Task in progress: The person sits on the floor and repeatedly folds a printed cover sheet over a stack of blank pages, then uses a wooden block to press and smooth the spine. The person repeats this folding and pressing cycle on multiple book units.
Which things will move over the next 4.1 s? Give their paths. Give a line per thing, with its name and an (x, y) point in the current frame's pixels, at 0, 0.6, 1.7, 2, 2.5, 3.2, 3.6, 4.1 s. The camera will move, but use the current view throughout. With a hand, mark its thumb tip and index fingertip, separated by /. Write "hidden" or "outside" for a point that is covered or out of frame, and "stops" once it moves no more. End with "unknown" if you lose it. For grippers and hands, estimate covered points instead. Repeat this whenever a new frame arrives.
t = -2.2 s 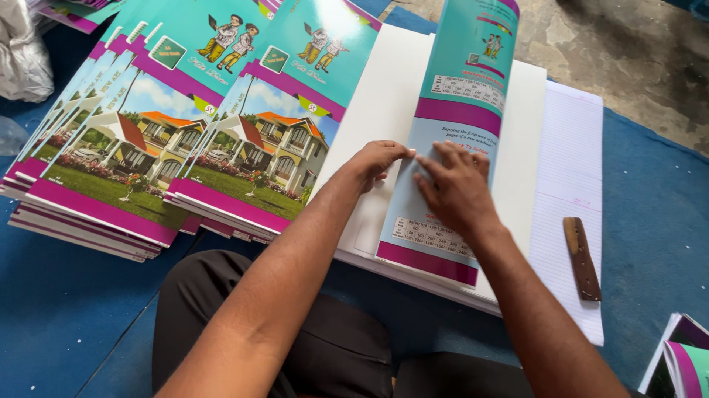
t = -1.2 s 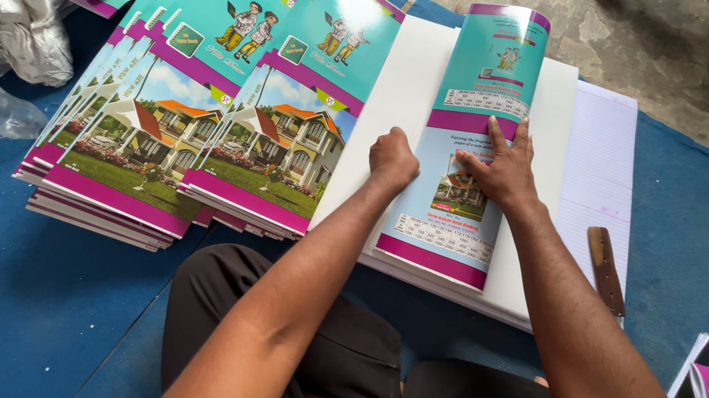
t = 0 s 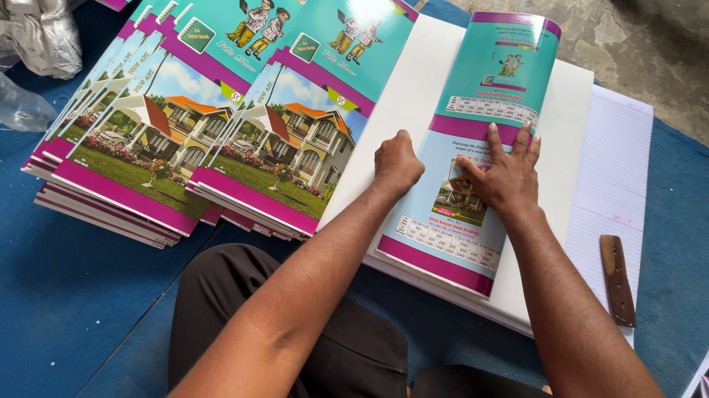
brown wooden block: (617, 280) (617, 280) (617, 280) (617, 278) (617, 276) (538, 209) (516, 201) (522, 161)
left hand: (409, 164)/(405, 150) (431, 177)/(435, 168) (446, 207)/(451, 156) (450, 208)/(455, 154) (448, 212)/(458, 156) (448, 212)/(456, 159) (446, 212)/(453, 162) (444, 213)/(467, 155)
right hand: (457, 162)/(491, 128) (455, 165)/(487, 133) (471, 177)/(497, 147) (537, 200)/(543, 192) (602, 273)/(635, 264) (542, 222)/(535, 195) (518, 216)/(511, 188) (525, 174)/(522, 149)

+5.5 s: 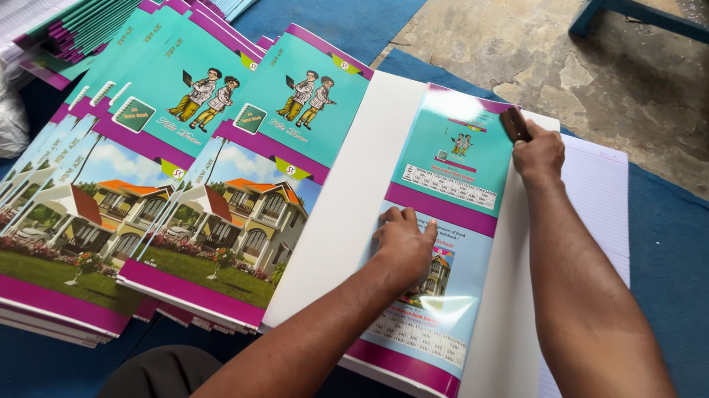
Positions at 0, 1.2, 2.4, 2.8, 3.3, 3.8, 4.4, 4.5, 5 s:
printed teal and magenta cover sheet: (441, 210) (444, 213) (441, 215) (443, 215) (444, 214) (444, 216) (432, 211) (427, 209) (422, 202)
brown wooden block: (518, 130) (506, 166) (474, 307) (470, 359) (471, 393) (555, 332) (597, 328) (600, 332) (614, 353)
left hand: (410, 291)/(431, 218) (409, 290)/(433, 218) (415, 283)/(415, 220) (416, 283)/(416, 220) (417, 280)/(418, 223) (458, 285)/(449, 252) (469, 296)/(454, 256) (464, 291)/(455, 257) (439, 250)/(442, 212)
right hand: (519, 142)/(531, 118) (510, 181)/(511, 154) (483, 316)/(469, 287) (480, 366)/(455, 340) (485, 397)/(459, 377) (556, 335)/(553, 305) (589, 334)/(605, 311) (560, 316)/(580, 303) (517, 316)/(545, 297)

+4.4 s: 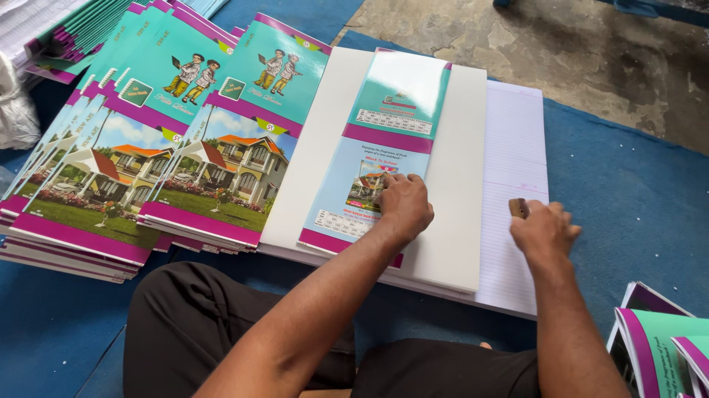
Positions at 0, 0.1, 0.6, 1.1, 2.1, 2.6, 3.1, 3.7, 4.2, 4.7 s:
printed teal and magenta cover sheet: (385, 144) (381, 143) (370, 128) (330, 107) (254, 118) (252, 118) (253, 121) (219, 110) (206, 113) (211, 116)
brown wooden block: (521, 219) (523, 222) (535, 235) stops
stack of folded printed covers: (244, 133) (244, 133) (244, 133) (244, 133) (244, 133) (244, 133) (248, 139) (231, 134) stops
left hand: (422, 207)/(408, 179) (417, 203)/(409, 180) (389, 163)/(389, 135) (306, 114)/(304, 102) (209, 138)/(194, 128) (231, 156)/(187, 143) (230, 158)/(186, 143) (186, 144)/(144, 133) (178, 146)/(151, 106) (217, 158)/(209, 123)
right hand: (516, 225)/(528, 208) (492, 214)/(508, 204) (463, 222)/(485, 208) (465, 224)/(488, 209) (466, 221)/(487, 208) (467, 220)/(486, 207) (468, 221)/(490, 207) stops

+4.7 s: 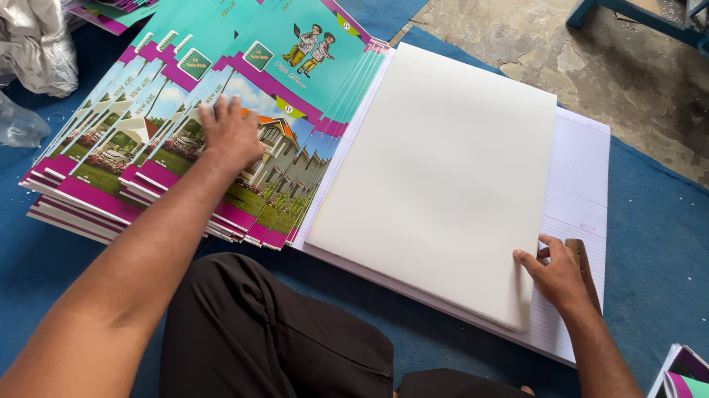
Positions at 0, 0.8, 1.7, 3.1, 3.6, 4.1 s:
printed teal and magenta cover sheet: (439, 179) (439, 179) (445, 180) (445, 177) (463, 184) (482, 190)
left hand: (261, 145)/(258, 108) (293, 161)/(290, 125) (351, 190)/(339, 174) (351, 175)/(330, 162) (367, 178)/(359, 169) (389, 195)/(382, 190)
right hand: (517, 252)/(543, 239) (515, 251)/(546, 239) (518, 243)/(552, 230) (541, 239)/(550, 228) (553, 243)/(572, 228) (592, 227)/(592, 212)

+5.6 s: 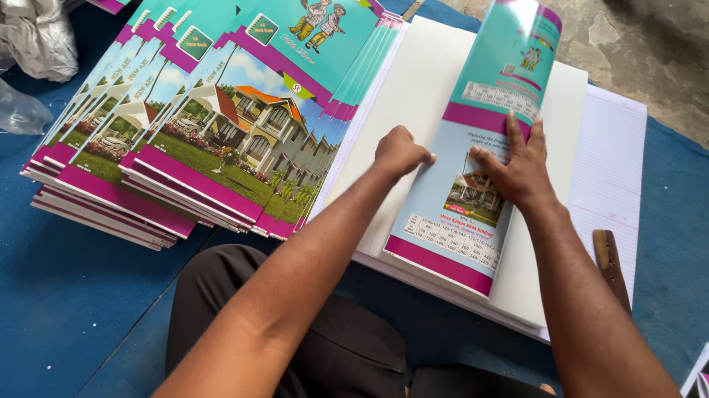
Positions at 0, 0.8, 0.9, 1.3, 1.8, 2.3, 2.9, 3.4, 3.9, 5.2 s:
printed teal and magenta cover sheet: (487, 124) (475, 134) (474, 133) (469, 136) (470, 139) stops
brown wooden block: (612, 271) (612, 271) (612, 271) (612, 271) (612, 271) (612, 271) (612, 271) (610, 275) (521, 203) (539, 76)
left hand: (432, 159)/(412, 150) (408, 152)/(402, 142) (409, 153)/(403, 142) (412, 150)/(411, 142) (443, 179)/(441, 163) (436, 196)/(445, 157) (441, 191)/(462, 156) (437, 191)/(463, 154) (434, 194)/(458, 159) (448, 179)/(460, 154)
right hand: (472, 152)/(510, 114) (450, 161)/(484, 123) (449, 162)/(483, 124) (446, 164)/(479, 129) (449, 164)/(475, 133) (451, 166)/(476, 136) (586, 232)/(588, 210) (596, 279)/(617, 261) (522, 216)/(513, 186) (541, 91)/(548, 67)

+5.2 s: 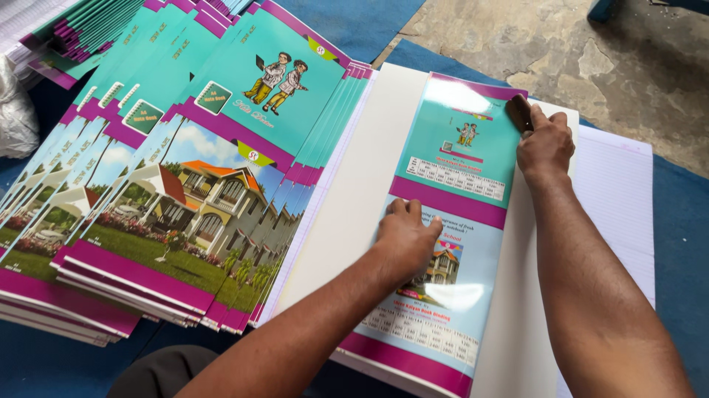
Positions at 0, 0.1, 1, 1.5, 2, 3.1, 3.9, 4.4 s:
printed teal and magenta cover sheet: (448, 206) (447, 205) (446, 204) (445, 205) (445, 206) (442, 207) (442, 213) (432, 209)
brown wooden block: (523, 119) (524, 113) (530, 125) (548, 131) (504, 181) (472, 382) (563, 353) (614, 368)
left hand: (421, 250)/(435, 217) (420, 252)/(434, 216) (418, 256)/(431, 219) (417, 257)/(433, 220) (418, 253)/(435, 218) (410, 255)/(433, 214) (489, 306)/(455, 246) (479, 288)/(461, 245)
right hand: (529, 133)/(535, 105) (529, 128)/(535, 100) (521, 130)/(525, 110) (541, 143)/(555, 122) (511, 189)/(505, 167) (485, 375)/(464, 352) (553, 333)/(550, 303) (595, 345)/(622, 318)

